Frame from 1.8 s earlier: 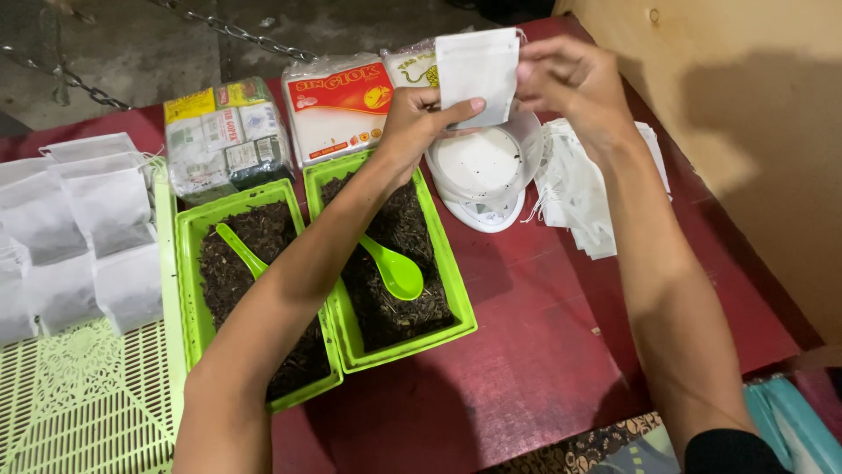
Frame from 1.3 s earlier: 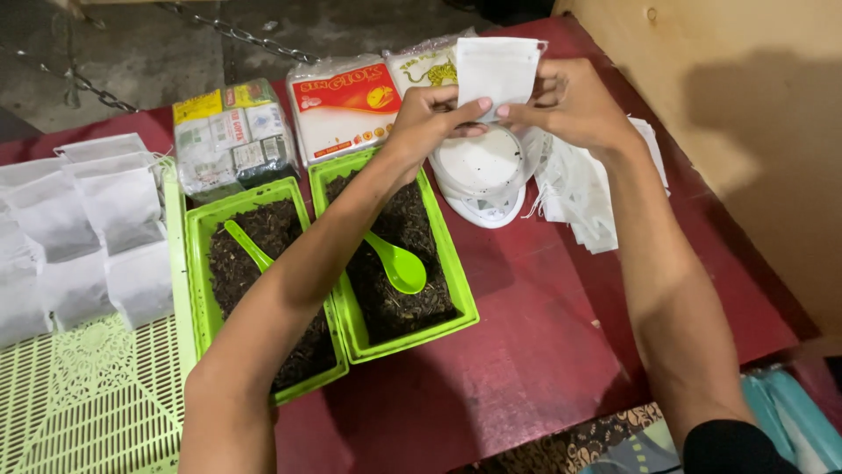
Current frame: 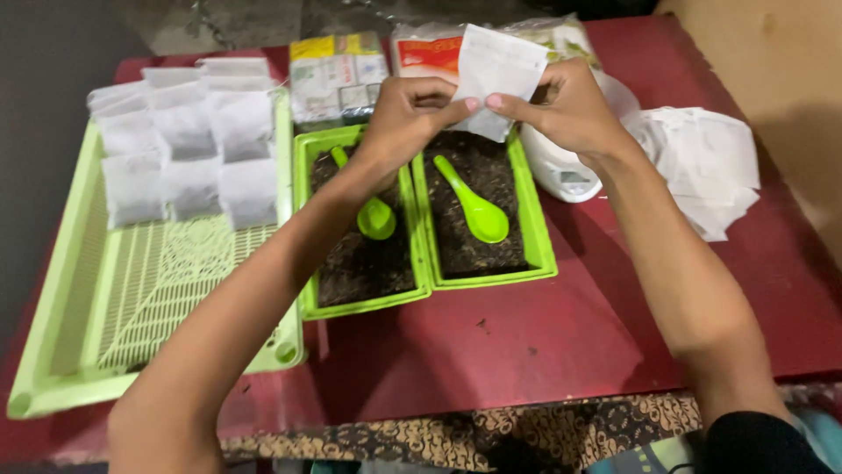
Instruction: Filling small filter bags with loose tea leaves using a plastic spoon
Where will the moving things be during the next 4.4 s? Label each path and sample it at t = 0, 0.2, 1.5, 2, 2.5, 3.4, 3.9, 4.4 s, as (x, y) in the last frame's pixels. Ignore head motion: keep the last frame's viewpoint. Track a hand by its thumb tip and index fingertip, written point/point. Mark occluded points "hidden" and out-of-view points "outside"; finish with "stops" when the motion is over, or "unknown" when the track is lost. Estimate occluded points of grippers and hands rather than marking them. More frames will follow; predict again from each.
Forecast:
filled white filter bag: (497, 79) (390, 99) (243, 146) (244, 141) (248, 137) (255, 141) stops
left hand: (479, 104)/(478, 102) (370, 126)/(363, 115) (230, 163)/(205, 153) (256, 161)/(244, 168) (241, 166)/(242, 147) (303, 125)/(305, 77) (615, 111)/(628, 102) (669, 142)/(652, 144)
right hand: (487, 102)/(492, 98) (393, 118)/(405, 113) (258, 129)/(252, 113) (258, 131)/(249, 94) (264, 168)/(250, 136) (310, 119)/(296, 102) (651, 122)/(635, 107) (695, 122)/(682, 100)

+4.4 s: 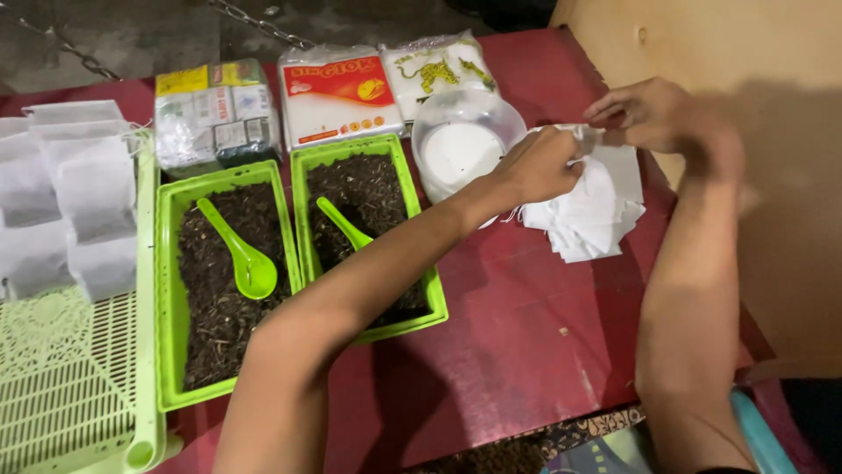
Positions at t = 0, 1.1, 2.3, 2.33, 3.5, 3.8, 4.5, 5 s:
white drawstring filter bag: (588, 178) (529, 104) (376, 187) (375, 188) (353, 171) (366, 185) (369, 192) (319, 161)
green plastic spoon: (350, 230) (350, 230) (350, 230) (350, 230) (350, 230) (350, 230) (350, 230) (387, 247)
left hand: (574, 164)/(558, 166) (522, 97)/(520, 87) (362, 188)/(360, 170) (361, 185)/(360, 170) (337, 170)/(347, 160) (343, 178)/(352, 173) (353, 188)/(354, 174) (295, 148)/(298, 133)
right hand: (598, 144)/(587, 120) (567, 97)/(571, 40) (392, 189)/(385, 192) (394, 188)/(385, 191) (376, 212)/(384, 165) (382, 193)/(390, 200) (387, 229)/(382, 176) (376, 223)/(370, 196)

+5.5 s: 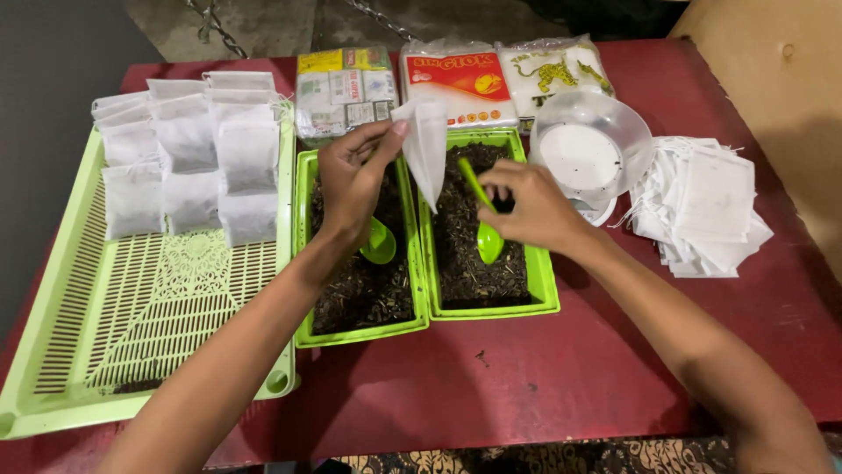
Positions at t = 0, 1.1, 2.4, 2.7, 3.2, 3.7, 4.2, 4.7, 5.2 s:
white drawstring filter bag: (424, 149) (426, 159) (457, 148) (452, 144) (450, 145) (426, 133) (430, 144) (431, 144) (433, 151)
green plastic spoon: (484, 217) (466, 165) (515, 137) (497, 143) (518, 160) (503, 137) (490, 148) stops
left hand: (408, 126)/(405, 121) (406, 146)/(413, 143) (442, 150)/(436, 144) (437, 147)/(431, 145) (435, 153)/(430, 147) (414, 129)/(406, 114) (415, 134)/(414, 122) (416, 128)/(413, 115) (419, 133)/(417, 121)
right hand: (482, 209)/(473, 189) (459, 150)/(461, 130) (477, 140)/(475, 102) (472, 178)/(477, 168) (481, 155)/(471, 131) (505, 111)/(505, 118) (495, 143)/(494, 141) (496, 139)/(492, 145) (505, 138)/(493, 142)

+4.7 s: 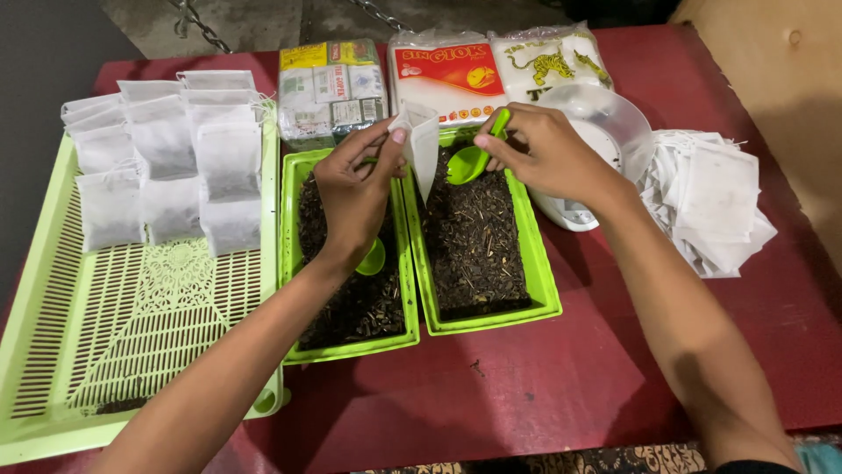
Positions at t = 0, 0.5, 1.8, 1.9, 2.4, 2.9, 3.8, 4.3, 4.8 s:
white drawstring filter bag: (420, 149) (422, 155) (443, 175) (444, 174) (432, 165) (430, 166) (416, 160) stops
green plastic spoon: (475, 155) (478, 152) (497, 113) (496, 110) (523, 237) (487, 197) (471, 195) (493, 161) (495, 139)
left hand: (403, 133)/(399, 118) (406, 138)/(404, 124) (427, 155)/(427, 144) (427, 154)/(427, 145) (414, 146)/(413, 136) (415, 141)/(411, 132) (392, 135)/(392, 128) (398, 138)/(400, 132) (399, 138)/(400, 138)
right hand: (488, 141)/(485, 147) (498, 138)/(486, 143) (510, 119)/(503, 106) (512, 121)/(503, 105) (501, 224)/(541, 242) (464, 180)/(485, 183) (461, 172)/(473, 193) (499, 145)/(499, 150) (507, 137)/(499, 130)

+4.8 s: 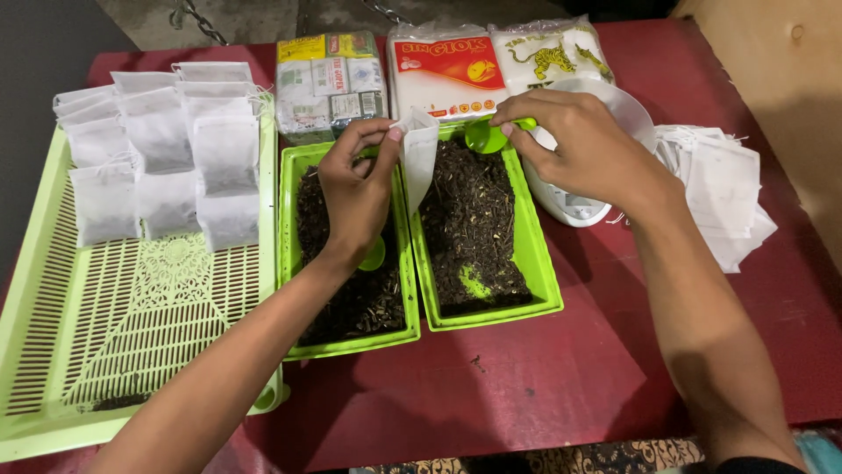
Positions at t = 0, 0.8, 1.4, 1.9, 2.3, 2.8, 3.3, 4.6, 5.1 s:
white drawstring filter bag: (417, 155) (426, 161) (437, 169) (420, 166) (446, 162) (453, 178) (434, 156) (438, 155) (449, 172)
green plastic spoon: (495, 133) (473, 197) (477, 189) (487, 174) (540, 90) (519, 100) (522, 97) (511, 133) (518, 98)
left hand: (398, 131)/(399, 131) (407, 139)/(408, 130) (415, 147)/(417, 139) (393, 132)/(395, 122) (429, 152)/(427, 145) (439, 161)/(436, 154) (416, 144)/(413, 130) (418, 148)/(420, 135) (434, 155)/(434, 149)
right hand: (507, 130)/(498, 123) (476, 193)/(479, 191) (485, 179)/(480, 178) (500, 158)/(489, 160) (568, 64)/(562, 63) (540, 85)/(535, 75) (537, 80)/(537, 77) (525, 116)/(522, 118) (542, 85)/(547, 76)

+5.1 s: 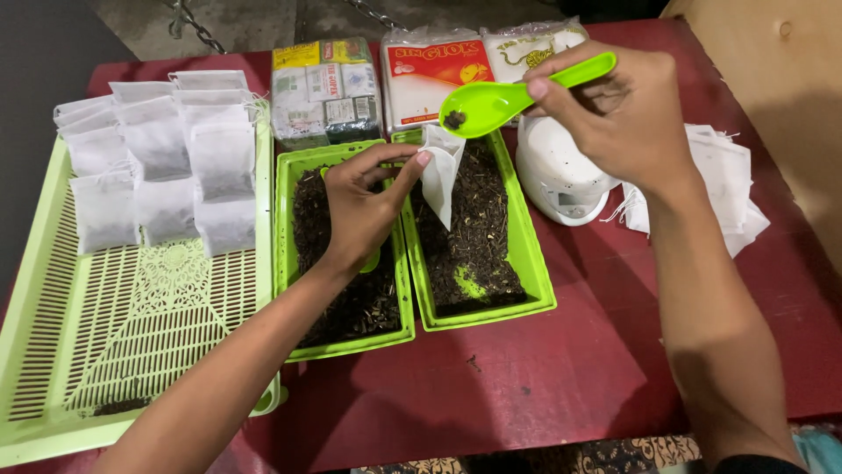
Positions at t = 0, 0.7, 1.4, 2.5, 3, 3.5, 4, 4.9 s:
green plastic spoon: (507, 99) (507, 93) (497, 132) (508, 142) (505, 144) (493, 150) (501, 137) (482, 120)
right hand: (530, 86)/(535, 77) (521, 85)/(525, 73) (506, 111)/(505, 99) (526, 118)/(521, 119) (525, 119)/(519, 125) (504, 127)/(503, 132) (521, 112)/(518, 115) (497, 120)/(493, 103)

